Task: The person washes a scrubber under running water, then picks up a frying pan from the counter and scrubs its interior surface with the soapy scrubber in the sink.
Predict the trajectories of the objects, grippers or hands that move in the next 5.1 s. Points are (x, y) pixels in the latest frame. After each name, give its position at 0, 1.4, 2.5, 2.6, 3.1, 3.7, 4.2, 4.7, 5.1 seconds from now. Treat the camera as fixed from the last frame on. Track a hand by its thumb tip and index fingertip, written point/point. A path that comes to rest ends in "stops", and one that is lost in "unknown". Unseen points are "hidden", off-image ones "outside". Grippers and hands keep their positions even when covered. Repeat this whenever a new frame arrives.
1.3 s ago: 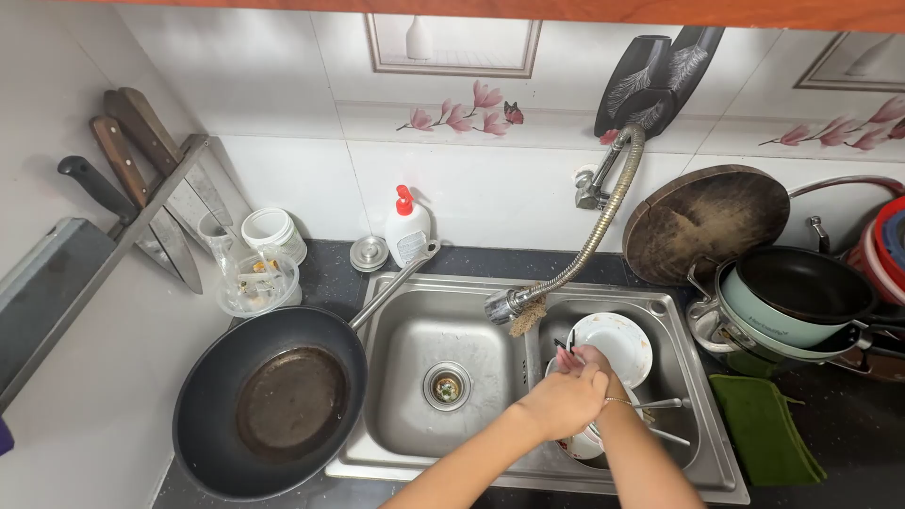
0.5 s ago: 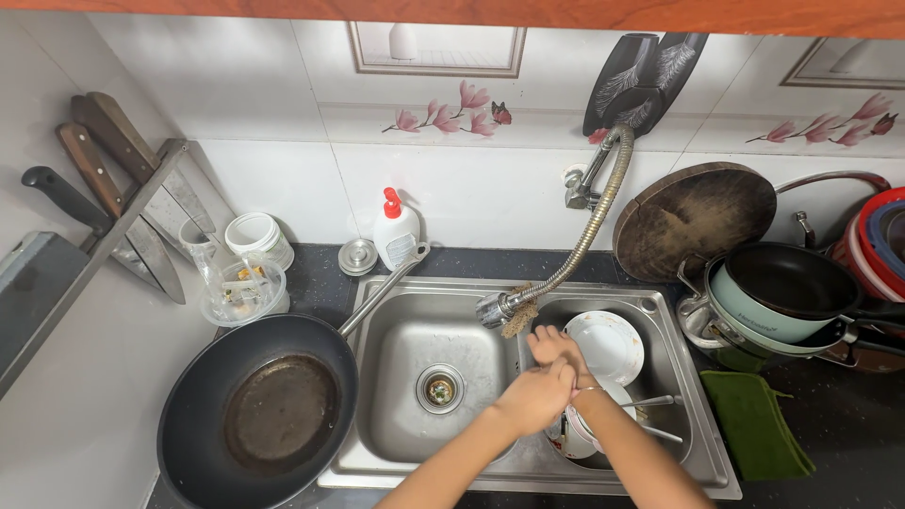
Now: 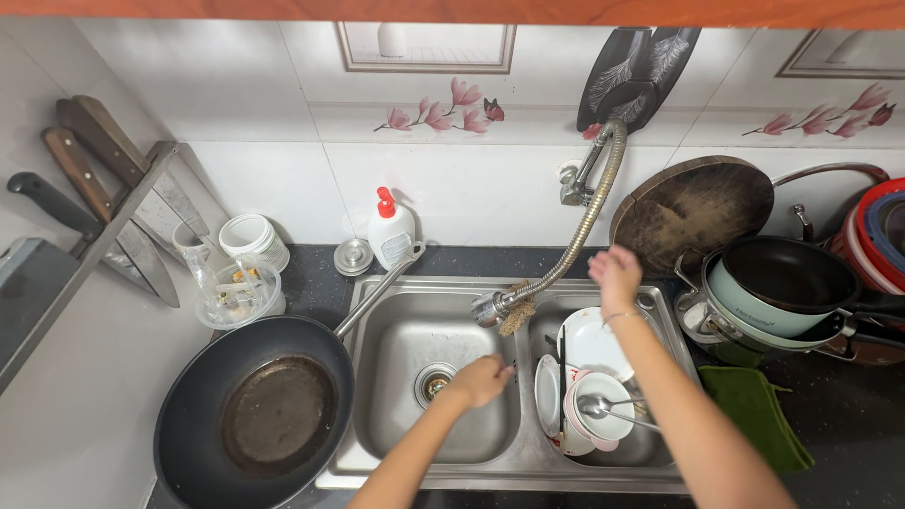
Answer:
brown mesh scrubber: (516, 314) (516, 314) (516, 314) (517, 304) (487, 324) (491, 336) (494, 346) (466, 311) (473, 320)
left hand: (510, 368)/(499, 372) (482, 308)/(495, 304) (468, 304)/(482, 317) (465, 304)/(480, 317) (458, 305)/(462, 317) (476, 301)/(481, 296) (451, 327)/(466, 335) (446, 300)/(462, 288) (445, 297)/(463, 290)
right hand: (608, 256)/(609, 247) (580, 213)/(581, 208) (523, 294)/(529, 265) (514, 315)/(511, 285) (508, 317)/(503, 310) (498, 297)/(473, 302) (503, 316)/(489, 324) (507, 310)/(493, 310) (497, 306)/(473, 301)

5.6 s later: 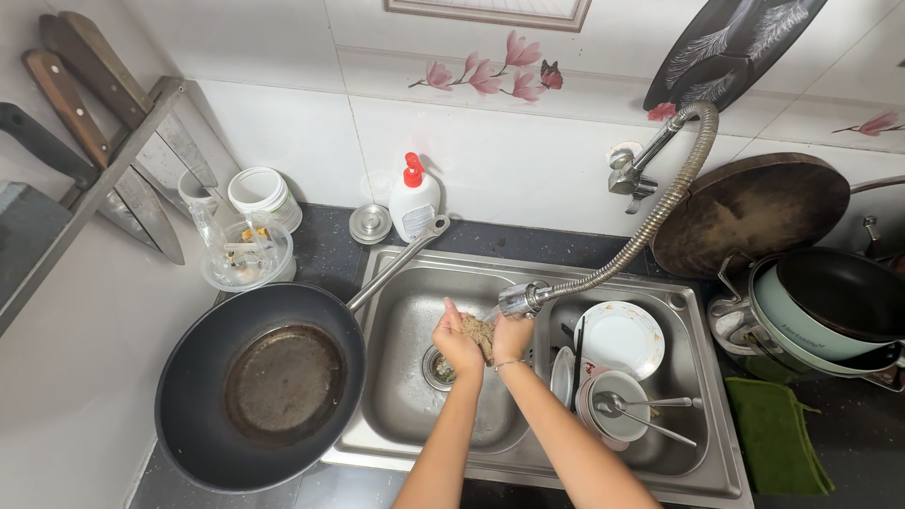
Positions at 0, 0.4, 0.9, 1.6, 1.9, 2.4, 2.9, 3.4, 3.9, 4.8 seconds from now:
brown mesh scrubber: (478, 334) (487, 324) (555, 286) (560, 323) (560, 323) (560, 323) (543, 322) (561, 296) (586, 210) (542, 281)
left hand: (449, 301)/(469, 319) (459, 298)/(488, 297) (489, 297)/(492, 283) (479, 282)/(493, 272) (471, 298)/(483, 292) (481, 313)/(488, 307) (494, 316)/(498, 306) (500, 304)/(504, 306) (495, 300)/(499, 296) (478, 310)/(477, 303)
right hand: (505, 307)/(498, 315) (514, 308)/(504, 307) (544, 290)/(552, 278) (634, 205)/(627, 209) (645, 210)/(635, 212) (545, 335)/(541, 331) (530, 341)/(532, 326) (570, 286)/(562, 281) (613, 223)/(602, 206) (566, 298)/(572, 289)

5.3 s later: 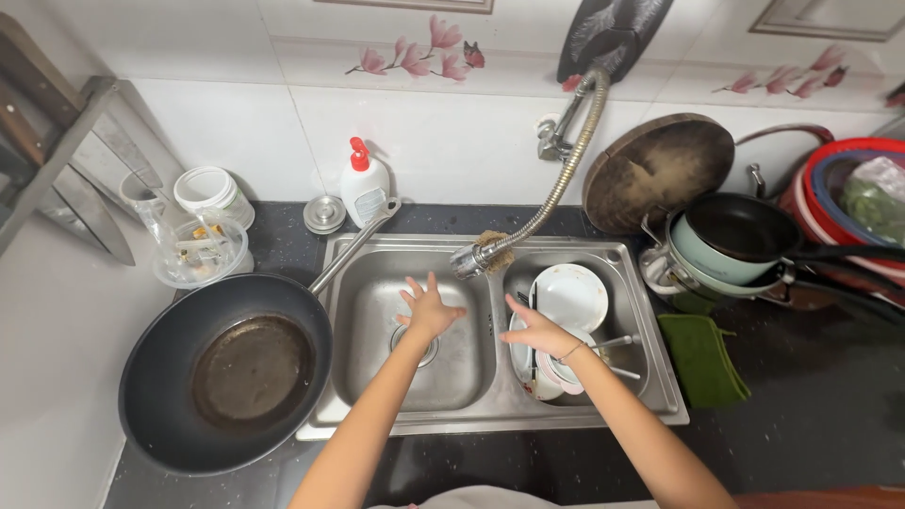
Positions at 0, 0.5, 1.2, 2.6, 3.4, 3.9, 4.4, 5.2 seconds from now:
left hand: (465, 320)/(429, 274) (566, 320)/(553, 338) outside outside outside outside outside outside
right hand: (503, 342)/(507, 300) (653, 308)/(632, 294) outside outside outside outside outside outside

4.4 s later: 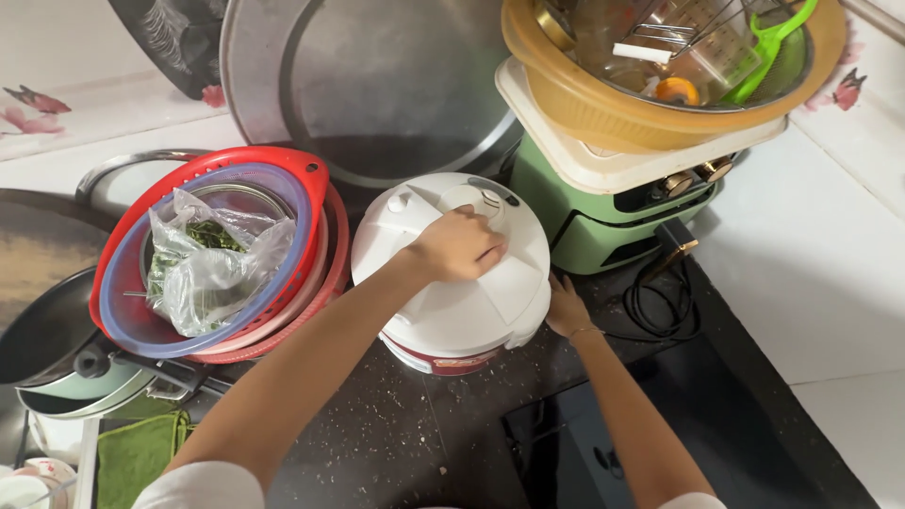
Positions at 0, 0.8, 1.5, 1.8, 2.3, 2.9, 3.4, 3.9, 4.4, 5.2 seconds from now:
white and maroon rice cooker: (450, 273) (454, 272) (456, 266) (454, 260) (455, 263) (480, 293) (480, 293) (495, 262) (505, 253) (475, 238)
left hand: (498, 249)/(486, 255) (497, 262)/(492, 262) (500, 268)/(491, 268) (498, 267)/(487, 267) (504, 259)/(496, 262) (526, 227)/(523, 211) (452, 335)/(454, 280) (456, 287)/(464, 233) (456, 293)/(468, 240) (422, 262)/(432, 214)
right hand: (544, 302)/(534, 276) (525, 296)/(524, 277) (519, 287)/(514, 272) (521, 282)/(514, 273) (535, 279)/(525, 274) (576, 320)/(575, 312) (496, 353)/(483, 338) (481, 360)/(467, 340) (497, 341)/(461, 326) (489, 293)/(493, 294)

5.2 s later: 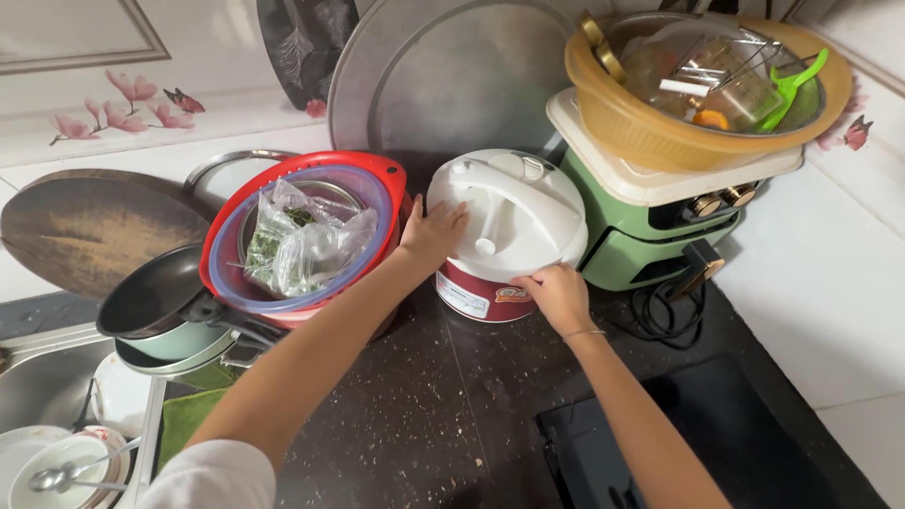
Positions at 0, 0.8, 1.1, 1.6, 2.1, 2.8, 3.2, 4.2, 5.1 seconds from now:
white and maroon rice cooker: (505, 232) (509, 251) (509, 251) (509, 251) (509, 251) hidden hidden hidden hidden
left hand: (454, 255)/(465, 212) (487, 217)/(505, 198) (458, 241)/(472, 222) outside outside outside outside outside outside
right hand: (517, 280)/(519, 282) (582, 232)/(573, 227) (541, 256)/(522, 263) (15, 460)/(48, 465) outside outside outside outside outside/(7, 286)

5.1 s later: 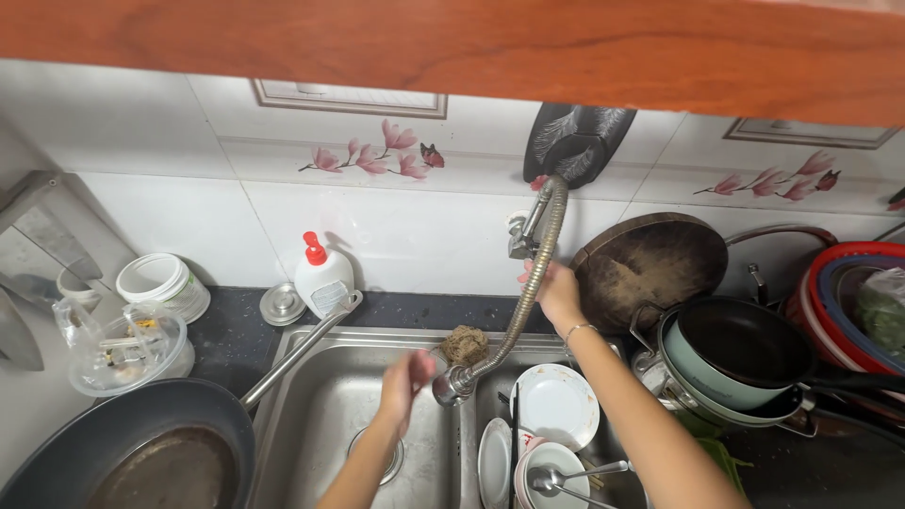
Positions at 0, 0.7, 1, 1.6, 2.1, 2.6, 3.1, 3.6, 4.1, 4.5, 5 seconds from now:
brown mesh scrubber: (465, 345) (465, 345) (456, 342) (424, 401) (380, 417) (318, 417) (353, 413) (363, 410) (359, 354) (304, 330) (317, 282)
left hand: (409, 353)/(428, 356) (427, 375)/(445, 378) (431, 386)/(449, 386) (426, 376)/(435, 385) (378, 370)/(380, 378) (371, 417)/(404, 441) (348, 362)/(381, 350) (344, 352)/(359, 374) (331, 319)/(349, 311) (299, 306)/(327, 290) (316, 274)/(335, 253)
right hand: (527, 264)/(521, 267) (523, 288)/(516, 295) (466, 369)/(459, 333) (450, 395)/(444, 373) (405, 378)/(393, 387) (362, 361)/(358, 357) (379, 402)/(381, 398) (407, 384)/(366, 391) (390, 306)/(381, 327) (323, 264)/(312, 252) (339, 253)/(314, 245)

